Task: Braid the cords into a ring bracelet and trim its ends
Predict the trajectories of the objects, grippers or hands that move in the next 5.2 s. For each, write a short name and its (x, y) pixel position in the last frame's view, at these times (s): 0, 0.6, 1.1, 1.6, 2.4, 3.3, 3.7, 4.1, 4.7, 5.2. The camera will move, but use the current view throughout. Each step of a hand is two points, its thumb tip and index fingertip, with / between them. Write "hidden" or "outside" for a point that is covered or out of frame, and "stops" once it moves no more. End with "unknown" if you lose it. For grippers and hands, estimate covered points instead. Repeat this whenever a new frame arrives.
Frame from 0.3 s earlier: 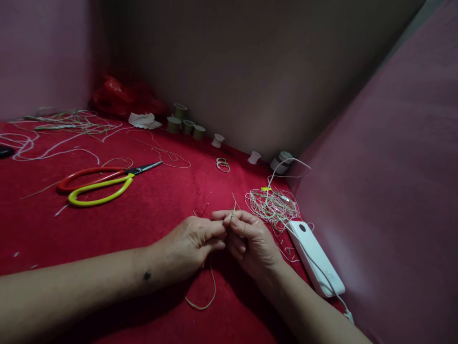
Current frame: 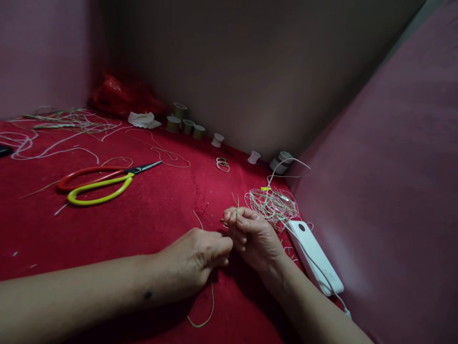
thin tan cord with green bead: (235, 216) (235, 217) (235, 218) (234, 218) (237, 225) (237, 219) (224, 222) (224, 220) (220, 225) (219, 227)
left hand: (222, 258)/(218, 271) (209, 269)/(213, 278) (213, 279)/(216, 292) (220, 293)/(220, 298) (213, 287)/(217, 300) (222, 214)/(220, 213) (225, 222)/(216, 227) (225, 219)/(216, 225) (220, 223)/(211, 228) (222, 223)/(213, 228)
right hand: (236, 221)/(234, 221) (236, 223)/(234, 226) (235, 222)/(235, 226) (233, 222)/(234, 226) (239, 217)/(238, 219) (240, 223)/(236, 225) (228, 227)/(224, 232) (228, 226)/(222, 231) (224, 232)/(219, 233) (220, 233)/(219, 236)

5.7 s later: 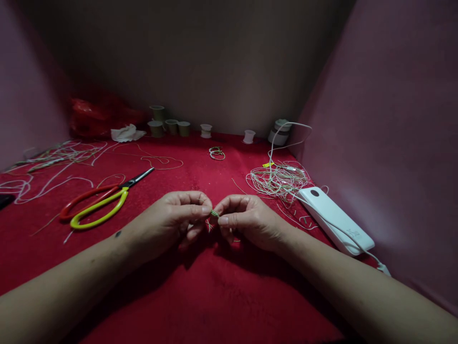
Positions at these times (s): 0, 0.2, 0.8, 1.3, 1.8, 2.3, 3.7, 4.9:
thin tan cord with green bead: (214, 214) (215, 217) (216, 215) (215, 214) (214, 217) (219, 205) (217, 212) (210, 213)
left hand: (214, 209)/(209, 217) (216, 211)/(211, 220) (214, 209)/(210, 215) (212, 213)/(214, 217) (208, 214)/(213, 222) (226, 220)/(224, 223) (219, 229)/(222, 239) (212, 200)/(204, 206)
right hand: (218, 224)/(216, 216) (215, 220)/(218, 221) (217, 216)/(218, 218) (218, 217)/(219, 220) (215, 218)/(220, 226) (219, 205)/(221, 209) (217, 217)/(223, 220) (219, 207)/(216, 209)

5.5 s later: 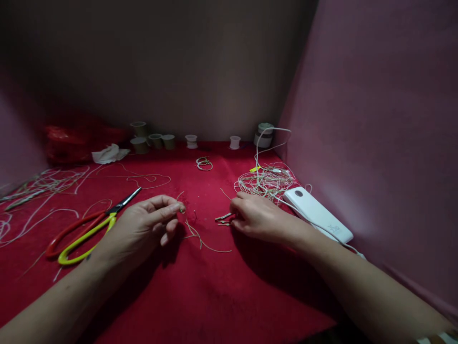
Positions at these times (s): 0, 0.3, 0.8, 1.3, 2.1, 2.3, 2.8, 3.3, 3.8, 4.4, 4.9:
thin tan cord with green bead: (189, 226) (191, 227) (196, 232) (198, 234) (199, 236) (200, 236) (203, 236) (208, 233) (209, 229) (211, 226) (211, 224)
short braided cord: (225, 219) (223, 219) (219, 214) (219, 214) (220, 208) (221, 207) (221, 208) (221, 207) (220, 209) stops
left hand: (186, 206)/(177, 211) (190, 212)/(184, 217) (196, 216)/(189, 223) (199, 218)/(194, 225) (201, 222)/(194, 227) (201, 223)/(195, 229) (205, 225)/(200, 229) (208, 228)/(203, 231) (211, 228)/(206, 234) (214, 228)/(215, 240) (214, 232)/(210, 245)
right hand: (237, 220)/(235, 220) (236, 219)/(233, 223) (229, 222)/(228, 221) (227, 221)/(218, 220) (219, 223)/(216, 230) (217, 226)/(210, 233) (216, 228)/(210, 237) (216, 231)/(208, 242) (210, 237)/(209, 241) (211, 228)/(212, 233) (211, 228)/(212, 232)

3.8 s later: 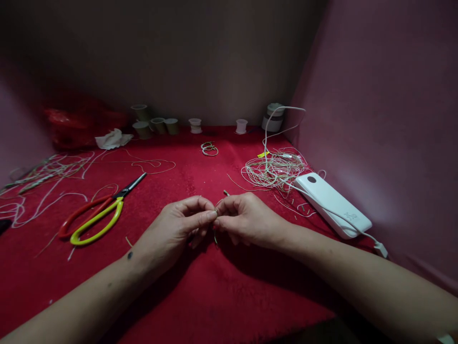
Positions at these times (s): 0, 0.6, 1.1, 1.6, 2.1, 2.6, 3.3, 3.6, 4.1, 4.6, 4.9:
thin tan cord with green bead: (216, 214) (218, 211) (218, 209) (217, 212) (217, 211) (215, 211) (222, 219) (226, 227) (228, 232) stops
short braided cord: (227, 194) (225, 195) (224, 193) (223, 194) hidden hidden (229, 200) (236, 202) (227, 193) (240, 189) (247, 190)
left hand: (218, 213)/(213, 219) (222, 213)/(222, 225) (221, 217)/(218, 229) (222, 220)/(220, 227) (220, 215)/(216, 226) (217, 215)/(216, 223) (220, 216)/(217, 224) (220, 217)/(218, 224) (221, 220)/(218, 228) (216, 218)/(214, 221) (215, 216)/(213, 219)
right hand: (218, 222)/(216, 226) (218, 213)/(219, 218) (218, 213)/(220, 217) (217, 216)/(220, 218) (219, 210)/(220, 217) (217, 212)/(217, 215) (234, 224)/(226, 216) (248, 202)/(238, 198) (230, 195)/(231, 196) (239, 191)/(240, 189) (243, 184)/(245, 183)

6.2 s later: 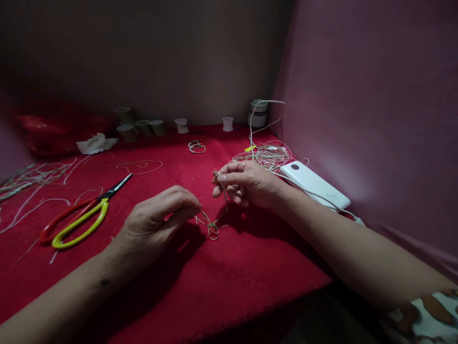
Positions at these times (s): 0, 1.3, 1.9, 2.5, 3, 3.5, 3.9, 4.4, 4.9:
thin tan cord with green bead: (213, 226) (229, 217) (229, 229) (218, 230) (216, 235) (211, 219) (209, 220) stops
short braided cord: (220, 183) (231, 174) (233, 200) (219, 206) (215, 210) (209, 191) (205, 188) (208, 186) (206, 192)
left hand: (200, 215)/(200, 215) (221, 207)/(225, 213) (211, 201)/(217, 203) (207, 202)/(211, 208) (207, 205)/(209, 210) (210, 195)/(210, 207) (210, 191)/(208, 196) (206, 196)/(200, 206) (207, 202)/(197, 215)
right hand: (216, 179)/(220, 181) (229, 169)/(229, 172) (225, 197)/(217, 193) (217, 211)/(219, 218) (214, 214)/(214, 216) (217, 196)/(216, 200) (214, 202)/(211, 209) (212, 190)/(207, 179) (210, 195)/(207, 191)

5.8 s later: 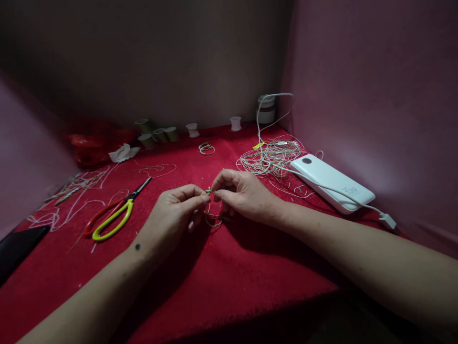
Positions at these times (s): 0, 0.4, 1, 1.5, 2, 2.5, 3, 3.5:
thin tan cord with green bead: (216, 218) (217, 224) stops
short braided cord: (210, 191) (210, 194) (214, 198) (217, 199) (215, 199) (215, 202) (214, 200) (211, 197)
left hand: (211, 197)/(207, 209) (212, 199)/(208, 209) (214, 202)/(212, 210) (215, 199)/(214, 207) (217, 199)/(216, 207) (216, 199)/(213, 209) (214, 195)/(212, 206) (214, 195)/(214, 195)

